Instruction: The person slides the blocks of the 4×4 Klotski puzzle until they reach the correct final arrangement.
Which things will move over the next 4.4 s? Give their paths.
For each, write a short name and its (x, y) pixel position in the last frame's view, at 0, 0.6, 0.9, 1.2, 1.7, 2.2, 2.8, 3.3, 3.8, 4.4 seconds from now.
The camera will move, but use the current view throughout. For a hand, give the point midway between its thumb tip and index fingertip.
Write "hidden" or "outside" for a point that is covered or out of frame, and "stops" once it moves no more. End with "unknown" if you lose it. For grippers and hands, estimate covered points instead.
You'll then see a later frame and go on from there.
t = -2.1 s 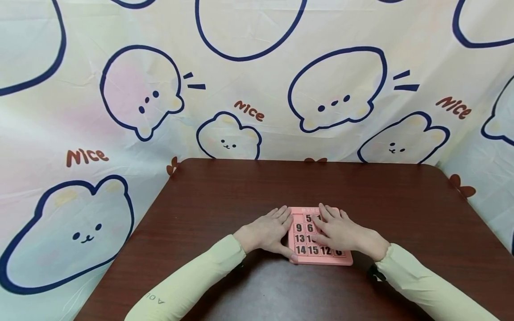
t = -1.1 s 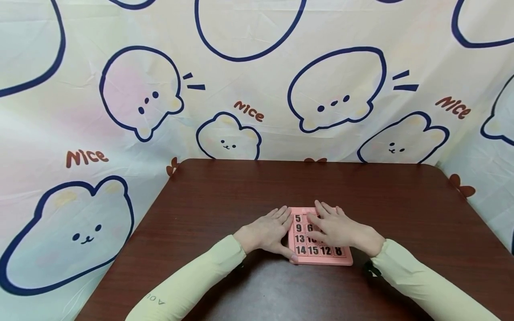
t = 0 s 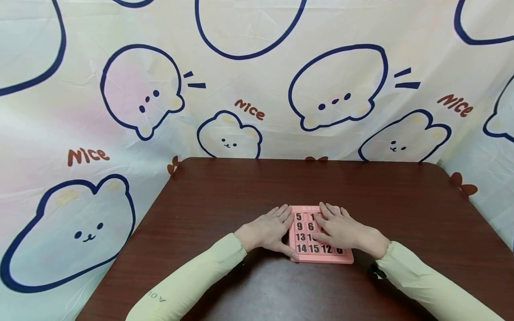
pink number 2 tile: hidden hidden (330, 217) (331, 217) (324, 217) (319, 217) stops
pink number 3 tile: hidden hidden (333, 227) (333, 227) hidden hidden (332, 226) (332, 226) (331, 218) (331, 217)

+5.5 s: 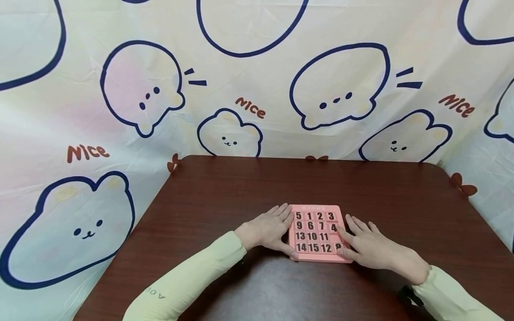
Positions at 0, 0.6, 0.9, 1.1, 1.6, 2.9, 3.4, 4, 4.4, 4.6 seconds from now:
pink number 8 tile: (339, 247) (339, 247) (339, 247) (339, 247) (338, 244) (336, 236) stops
pink number 12 tile: (326, 248) (326, 248) (326, 248) (326, 248) (326, 248) (327, 248) (326, 248) (337, 248) stops
right hand: (330, 240) (334, 243) (336, 252) (336, 257) (335, 253) (325, 256) (322, 255) (331, 254) (331, 250) (326, 251)

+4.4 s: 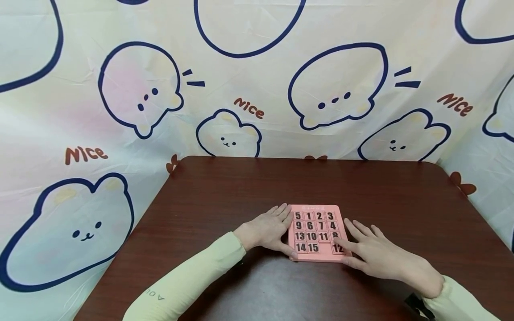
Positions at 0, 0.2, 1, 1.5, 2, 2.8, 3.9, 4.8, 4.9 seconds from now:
pink number 15 tile: (313, 248) (313, 248) (314, 247) (326, 247) hidden hidden hidden hidden hidden
pink number 14 tile: (300, 248) (300, 248) (300, 248) (300, 248) (300, 248) (302, 247) (313, 248) stops
right hand: (331, 250) (325, 251) (309, 261) (321, 260) (311, 257) (298, 259) (301, 242) (299, 246) (299, 246)

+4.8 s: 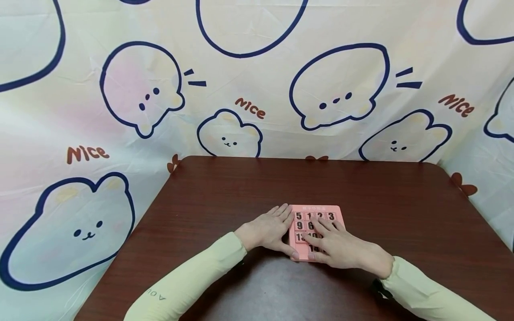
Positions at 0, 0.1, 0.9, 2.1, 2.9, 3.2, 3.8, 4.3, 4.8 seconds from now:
pink number 13 tile: (300, 237) (300, 237) (301, 246) stops
pink number 9 tile: (300, 226) (300, 226) (300, 226) (300, 226) (301, 235) stops
right hand: (300, 246) (300, 246) (301, 257) (299, 230) (303, 239) (305, 239) (299, 222) (298, 222) (298, 230)

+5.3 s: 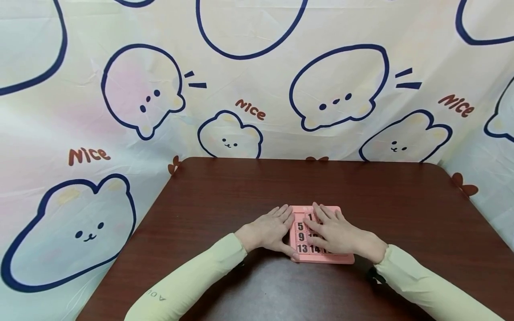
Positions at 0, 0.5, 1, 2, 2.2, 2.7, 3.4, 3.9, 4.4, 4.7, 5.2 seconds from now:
pink number 1 tile: (310, 217) (310, 217) (307, 217) (299, 217) stops
pink number 2 tile: (321, 216) (321, 216) (321, 216) (321, 216) (321, 217) (314, 217) (310, 217) stops
pink number 3 tile: hidden hidden hidden hidden hidden hidden hidden (331, 217) (324, 217) stops
right hand: (301, 229) (306, 223) (298, 225) (317, 222) (317, 224) (309, 224) (318, 218) (327, 222) (320, 223) unknown

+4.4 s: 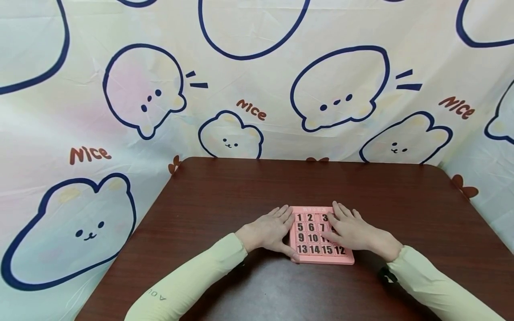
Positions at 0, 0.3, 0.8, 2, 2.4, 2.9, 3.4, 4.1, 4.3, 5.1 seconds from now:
pink number 8 tile: (336, 238) (336, 238) (336, 238) (336, 238) (336, 238) (337, 237) (334, 227) stops

